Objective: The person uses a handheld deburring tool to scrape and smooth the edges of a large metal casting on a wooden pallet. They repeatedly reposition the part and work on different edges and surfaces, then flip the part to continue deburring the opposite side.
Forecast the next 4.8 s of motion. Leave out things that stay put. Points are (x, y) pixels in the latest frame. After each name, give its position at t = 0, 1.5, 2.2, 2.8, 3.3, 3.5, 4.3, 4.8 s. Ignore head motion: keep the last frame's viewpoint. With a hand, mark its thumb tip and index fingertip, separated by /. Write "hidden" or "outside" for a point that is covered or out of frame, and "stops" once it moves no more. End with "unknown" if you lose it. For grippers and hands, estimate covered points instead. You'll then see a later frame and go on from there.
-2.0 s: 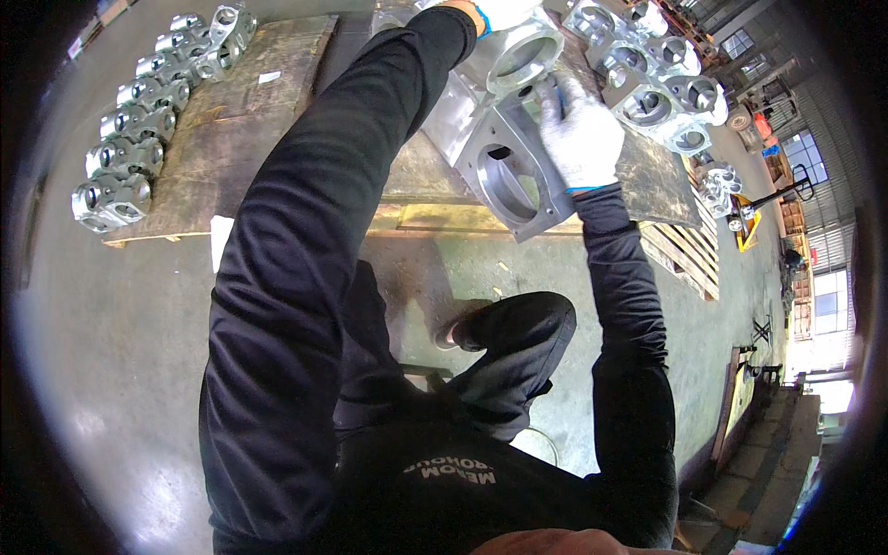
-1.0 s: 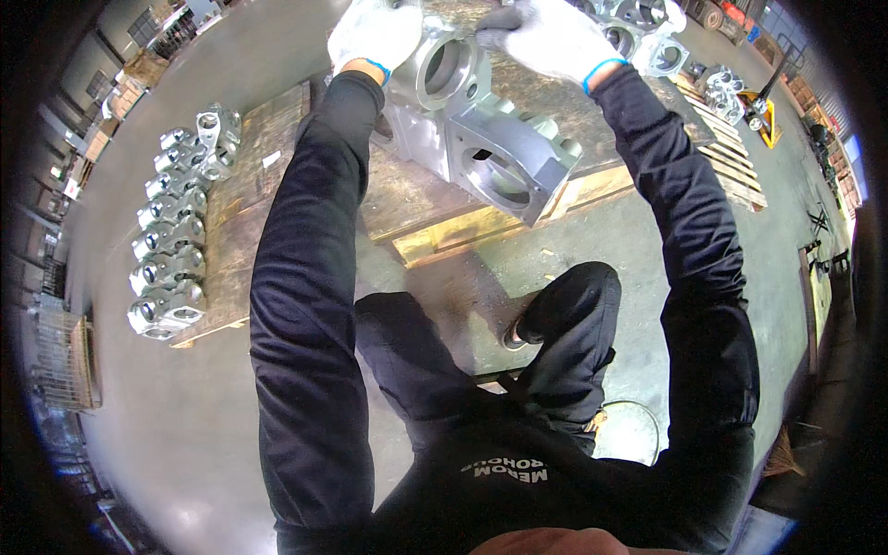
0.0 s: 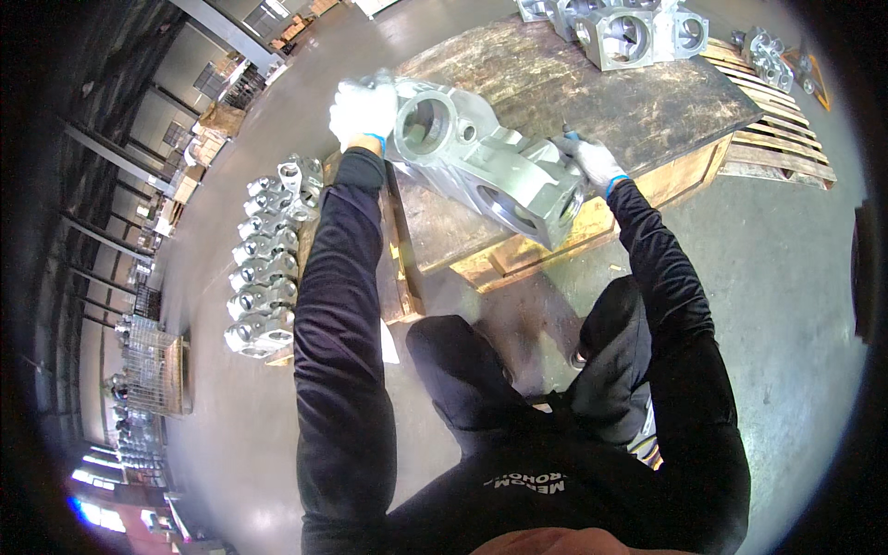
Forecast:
large silver metal casting: (479, 160) (471, 163) (481, 175) (488, 176) (484, 178) (483, 185) (480, 170) (482, 186)
blue-handled deburring tool: (570, 136) (531, 246) (529, 227) (525, 277) (527, 220) (540, 237) (567, 223) (561, 202)
left hand: (384, 73)/(351, 85) (433, 153)/(421, 154) (435, 155)/(426, 159) (431, 147)/(426, 157) (434, 171)/(425, 169) (434, 173)/(426, 170) (439, 170)/(439, 169) (431, 172)/(434, 169)
right hand: (556, 137)/(558, 153) (525, 253)/(524, 226) (531, 238)/(526, 218) (512, 273)/(522, 270) (513, 233)/(521, 219) (527, 242)/(530, 232) (560, 228)/(560, 209) (558, 210)/(559, 191)

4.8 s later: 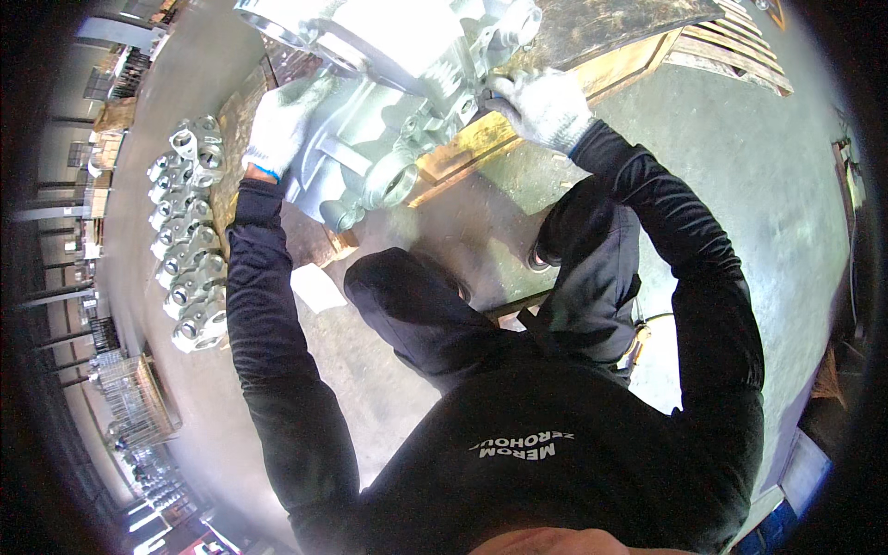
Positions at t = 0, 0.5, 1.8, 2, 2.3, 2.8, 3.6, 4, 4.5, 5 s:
large silver metal casting: (391, 90) (389, 88) (388, 75) (385, 67) (385, 70) (391, 67) (393, 71) (388, 72) (396, 71) (394, 64)
blue-handled deburring tool: (497, 94) (478, 119) (470, 131) (469, 90) (501, 121) (495, 121) (472, 126) (505, 105) (560, 35) (535, 60)
left hand: (322, 89)/(327, 84) (327, 88)/(321, 80) outside outside outside outside outside outside outside outside
right hand: (495, 104)/(492, 82) (466, 121)/(481, 116) (463, 133)/(478, 127) (468, 98)/(484, 93) (479, 117)/(490, 115) (488, 126)/(489, 108) (465, 127)/(476, 124) (485, 109)/(488, 99) (551, 40)/(554, 19) (529, 56)/(538, 55)

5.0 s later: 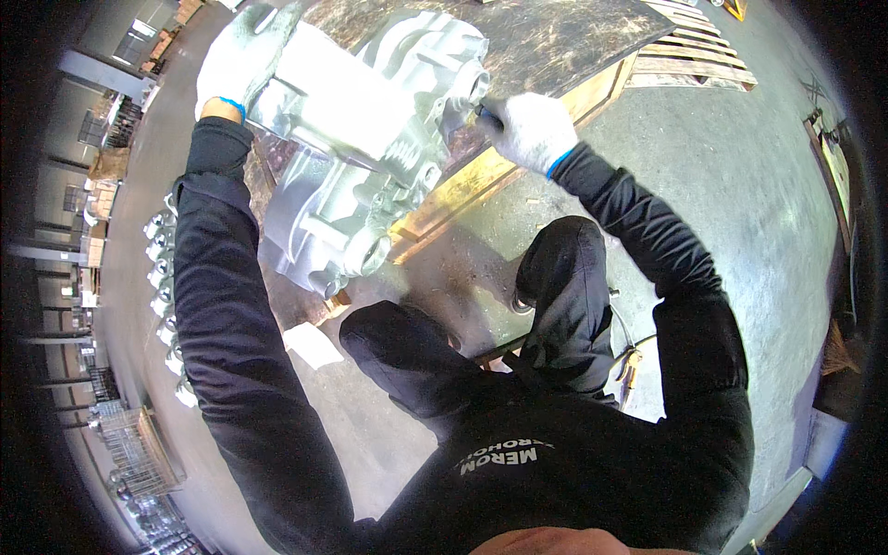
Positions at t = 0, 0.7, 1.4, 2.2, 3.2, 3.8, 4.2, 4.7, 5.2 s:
large silver metal casting: (364, 139) (357, 131) (357, 118) (371, 133) (369, 134) (362, 124) (357, 146) (352, 157) (353, 155)
blue-handled deburring tool: (490, 119) (509, 100) (505, 121) (493, 168) (500, 119) (492, 201) (489, 191) (476, 189) (471, 196)
left hand: (283, 10)/(262, 15) (302, 16)/(258, 18) (270, 32)/(248, 22) (273, 74)/(262, 74) (277, 53)/(266, 39) (262, 39)/(253, 13) (247, 74)/(245, 23) (242, 71)/(235, 24) (247, 58)/(233, 26)
right hand: (484, 117)/(493, 114) (496, 105)/(504, 91) (476, 119)/(482, 116) (485, 175)/(485, 155) (481, 138)/(486, 131) (477, 206)/(479, 192) (475, 192)/(486, 185) (465, 192)/(473, 181) (459, 198)/(469, 184)

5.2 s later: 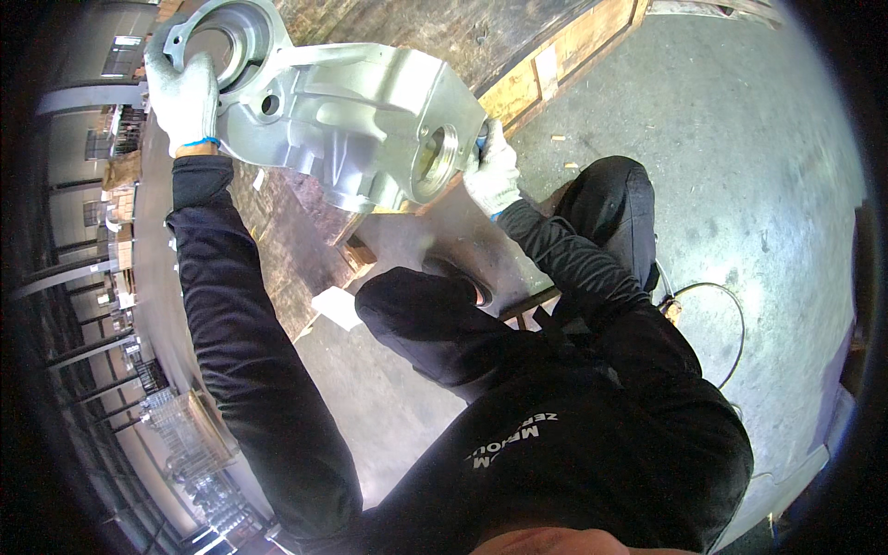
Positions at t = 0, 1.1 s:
right hand: (468, 144)/(478, 128) (477, 128)/(490, 130)

